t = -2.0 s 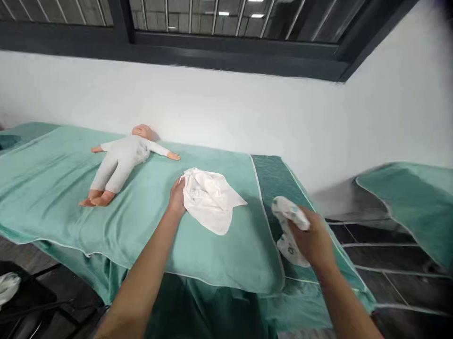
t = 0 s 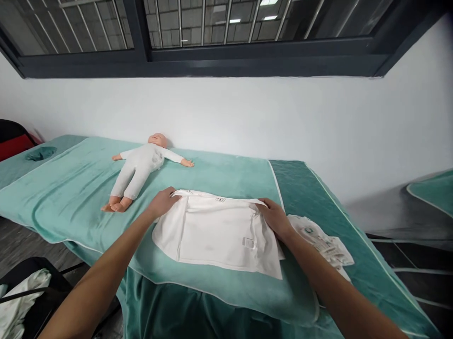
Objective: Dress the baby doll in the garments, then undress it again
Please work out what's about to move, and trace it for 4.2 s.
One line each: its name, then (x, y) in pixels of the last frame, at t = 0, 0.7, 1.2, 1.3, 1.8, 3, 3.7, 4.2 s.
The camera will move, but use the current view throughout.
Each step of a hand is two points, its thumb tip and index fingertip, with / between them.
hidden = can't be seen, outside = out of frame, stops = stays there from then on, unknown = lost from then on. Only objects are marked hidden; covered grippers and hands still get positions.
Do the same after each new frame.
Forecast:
white printed baby jacket: (218, 232) (220, 197) (222, 196) (223, 193) (221, 195) (222, 198) (214, 198) (214, 198)
left hand: (180, 194)/(176, 198) (212, 188)/(213, 184) (215, 176)/(211, 167) (215, 175)/(211, 165) (213, 176)/(207, 169) (207, 208)/(204, 215) (202, 205)/(202, 211) (177, 188)/(172, 180)
right hand: (257, 203)/(251, 204) (229, 192)/(225, 184) (233, 184)/(237, 179) (234, 182)/(239, 175) (231, 183)/(234, 175) (263, 191)/(268, 198) (241, 198)/(239, 190) (244, 205)/(242, 197)

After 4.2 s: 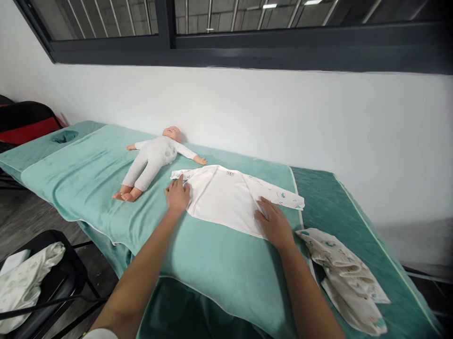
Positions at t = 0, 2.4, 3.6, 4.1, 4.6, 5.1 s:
baby doll with white body: (156, 155) (181, 156) (227, 186) (232, 188) (235, 189) (240, 185)
white printed baby jacket: (224, 199) (224, 199) (224, 199) (211, 199) stops
left hand: (187, 184)/(183, 176) (175, 157)/(181, 159) (205, 180)/(208, 177) (199, 169)/(199, 173) (194, 166)/(192, 168) (207, 171)/(208, 174)

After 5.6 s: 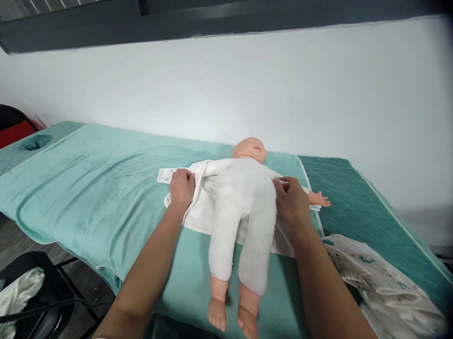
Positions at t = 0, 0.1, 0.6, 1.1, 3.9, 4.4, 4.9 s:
baby doll with white body: (244, 196) (244, 196) (244, 196) (244, 196) hidden (227, 194) (227, 194)
white printed baby jacket: (205, 204) (204, 203) (203, 198) (239, 200) (283, 203) (247, 194) (230, 190)
left hand: (192, 174)/(191, 177) (192, 175)/(190, 175) (197, 172)/(196, 173) (228, 161)/(223, 169) unknown
right hand: (274, 177)/(276, 176) (275, 179)/(276, 178) (266, 177)/(269, 169) (252, 185)/(256, 169) (289, 186)/(278, 170) (277, 196)/(266, 181) (259, 190)/(255, 189)

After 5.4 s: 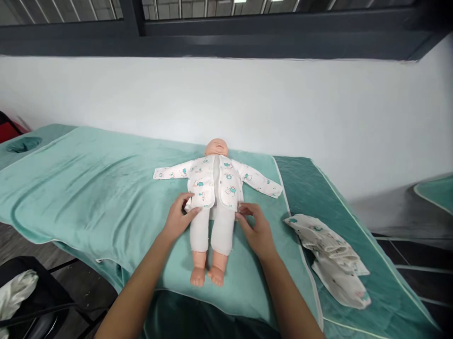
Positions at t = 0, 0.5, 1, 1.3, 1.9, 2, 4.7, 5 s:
left hand: (198, 207)/(194, 197) (196, 205)/(197, 201) (197, 206)/(201, 205) (184, 187)/(182, 180) (180, 183)/(173, 171) (178, 183)/(174, 172) (194, 180)/(196, 181) (198, 175)/(197, 176)
right hand: (237, 214)/(238, 204) (233, 213)/(232, 204) (230, 213)/(226, 214) (254, 198)/(257, 195) (258, 185)/(267, 179) (256, 187)/(264, 182) unknown

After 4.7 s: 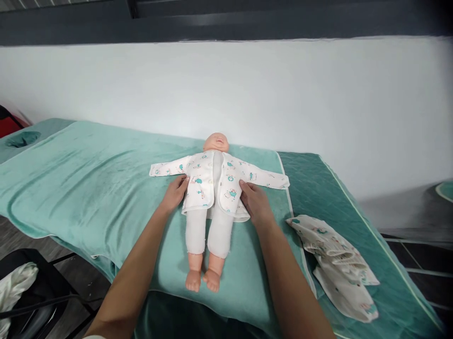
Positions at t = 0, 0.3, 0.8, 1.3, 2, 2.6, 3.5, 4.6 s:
white printed baby jacket: (215, 183) (217, 181) (220, 176) (220, 177) (218, 174) (218, 177) (211, 206) (211, 206)
white printed baby pants: (338, 263) (338, 263) (338, 263) (338, 263) (338, 263) (338, 263) (338, 263) (205, 272)
left hand: (189, 178)/(192, 178) (193, 173)/(193, 173) (194, 167)/(191, 164) (194, 177)/(193, 171) (186, 184)/(188, 184) (167, 181)/(164, 180) (176, 196)/(183, 190) unknown

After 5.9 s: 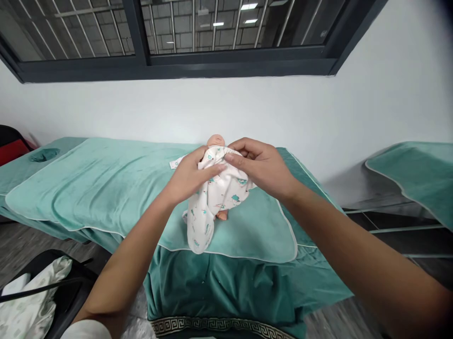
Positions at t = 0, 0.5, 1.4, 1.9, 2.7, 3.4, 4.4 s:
white printed baby pants: (216, 193) (221, 196) (216, 203) (220, 205) (217, 227) (220, 202) (219, 195)
left hand: (226, 167)/(218, 159) (230, 187)/(231, 184) (222, 176)/(225, 172) (224, 185)/(223, 183) (230, 207)/(229, 207) (227, 178)/(226, 173) (213, 169)/(210, 169)
right hand: (226, 155)/(225, 157) (238, 153)/(233, 158) (223, 195)/(218, 191) (234, 185)/(226, 184) (233, 207)/(231, 203) (244, 183)/(241, 181) (212, 174)/(218, 174)

